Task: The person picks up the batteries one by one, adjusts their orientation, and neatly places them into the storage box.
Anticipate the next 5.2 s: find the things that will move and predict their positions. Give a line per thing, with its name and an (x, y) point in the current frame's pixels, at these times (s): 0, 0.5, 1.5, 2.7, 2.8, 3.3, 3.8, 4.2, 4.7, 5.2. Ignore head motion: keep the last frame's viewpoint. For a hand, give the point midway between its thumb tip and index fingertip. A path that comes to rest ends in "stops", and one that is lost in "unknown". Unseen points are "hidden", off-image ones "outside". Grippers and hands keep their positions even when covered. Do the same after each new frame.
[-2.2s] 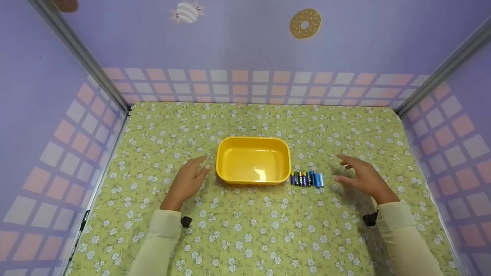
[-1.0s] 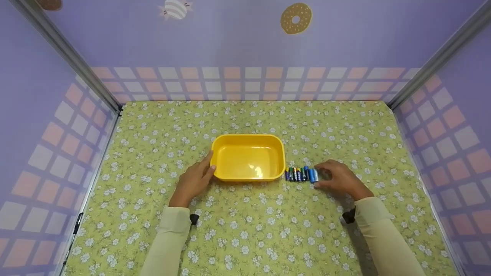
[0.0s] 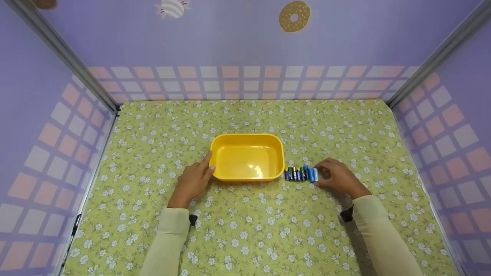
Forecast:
pale blue and white battery: (316, 175) (314, 173) (300, 161) (258, 149) (254, 149) (236, 153) (227, 154) (222, 157) stops
right hand: (310, 173) (309, 171) (296, 159) (254, 146) (250, 147) (232, 150) (223, 152) (217, 155) stops

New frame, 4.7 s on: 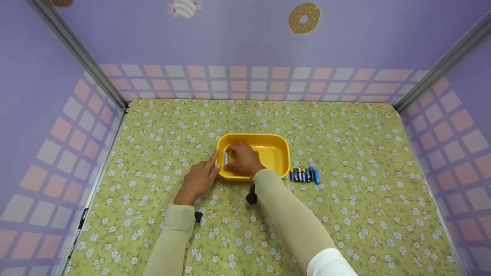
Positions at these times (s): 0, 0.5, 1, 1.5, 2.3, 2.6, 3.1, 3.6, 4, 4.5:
right hand: (222, 156) (223, 158) (223, 157) (232, 149) (303, 138) (314, 152) (316, 168) (314, 174) stops

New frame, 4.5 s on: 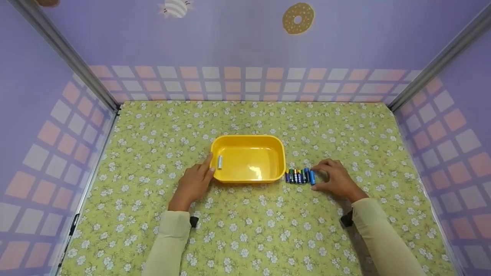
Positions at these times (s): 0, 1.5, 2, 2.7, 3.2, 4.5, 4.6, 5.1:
bright blue battery: (312, 178) (308, 167) (292, 157) (266, 148) (243, 151) (223, 158) stops
right hand: (308, 176) (303, 165) (288, 154) (262, 146) (239, 150) (220, 157) stops

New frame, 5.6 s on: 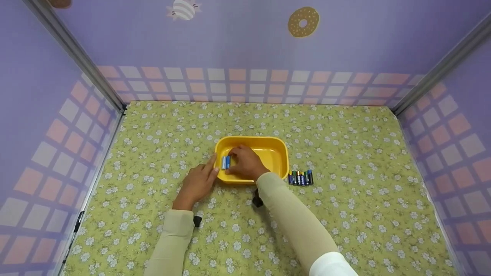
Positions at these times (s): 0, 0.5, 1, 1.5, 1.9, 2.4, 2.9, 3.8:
right hand: (224, 161) (225, 159) (242, 143) (285, 139) (301, 149) (307, 163) (306, 171) (304, 176)

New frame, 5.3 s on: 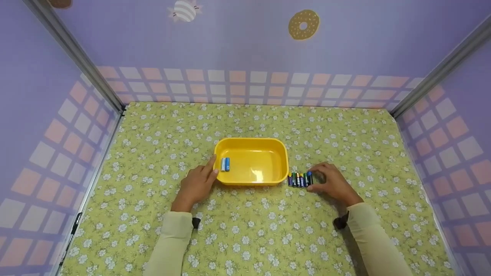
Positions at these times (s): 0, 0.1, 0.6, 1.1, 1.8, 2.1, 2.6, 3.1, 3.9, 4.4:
black battery with blue tip: (310, 178) (310, 178) (306, 169) (296, 162) (271, 152) (260, 152) (243, 154) (233, 157) (231, 163) (231, 164)
right hand: (305, 177) (304, 176) (301, 167) (291, 160) (265, 151) (254, 150) (238, 153) (228, 156) (226, 161) (226, 163)

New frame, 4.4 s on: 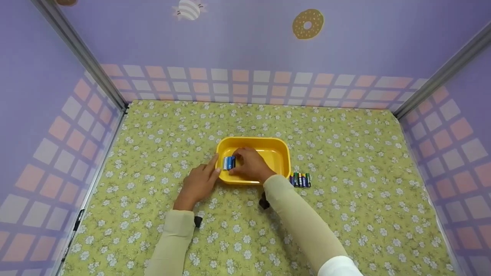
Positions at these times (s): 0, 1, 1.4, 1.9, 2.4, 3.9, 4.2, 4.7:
right hand: (228, 162) (228, 162) (229, 160) (248, 147) (289, 139) (304, 177) stops

